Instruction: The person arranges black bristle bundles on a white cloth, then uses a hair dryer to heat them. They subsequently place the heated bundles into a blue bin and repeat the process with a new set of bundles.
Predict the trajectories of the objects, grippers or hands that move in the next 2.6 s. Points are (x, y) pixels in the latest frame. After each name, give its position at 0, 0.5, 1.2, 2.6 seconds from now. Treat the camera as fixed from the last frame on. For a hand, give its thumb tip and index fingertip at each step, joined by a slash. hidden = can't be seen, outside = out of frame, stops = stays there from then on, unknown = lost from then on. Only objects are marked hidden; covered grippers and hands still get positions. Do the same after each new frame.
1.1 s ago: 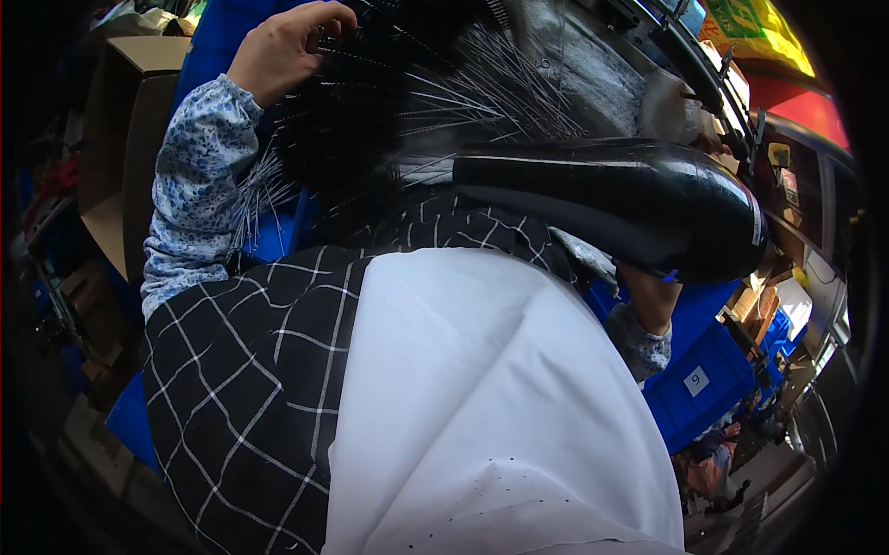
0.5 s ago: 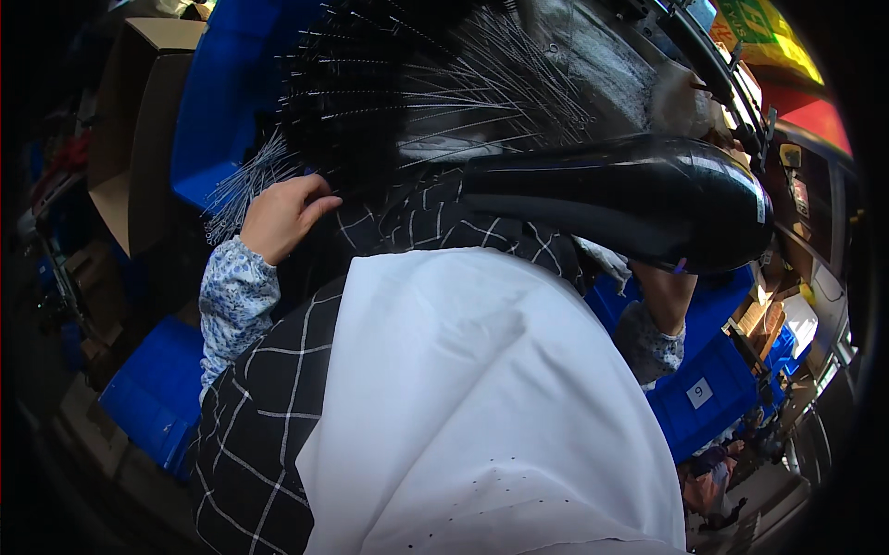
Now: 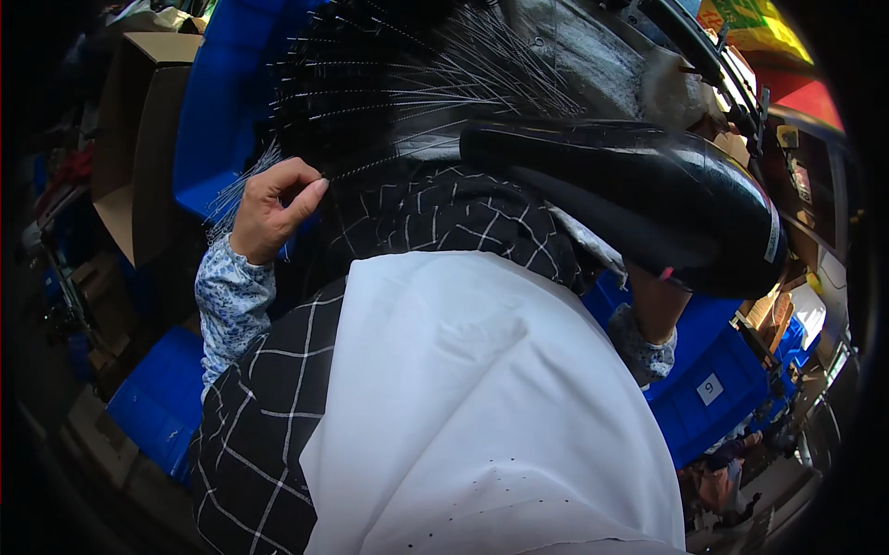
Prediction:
black hair dryer: (646, 194) (649, 167) (644, 146) (624, 61)
left hand: (324, 187)/(317, 193) (317, 197)/(296, 194) (279, 138)/(278, 132) (288, 118)/(281, 117)
right hand: (620, 255)/(641, 231) (632, 222)/(646, 204) (641, 200)/(660, 181) (610, 142)/(629, 106)

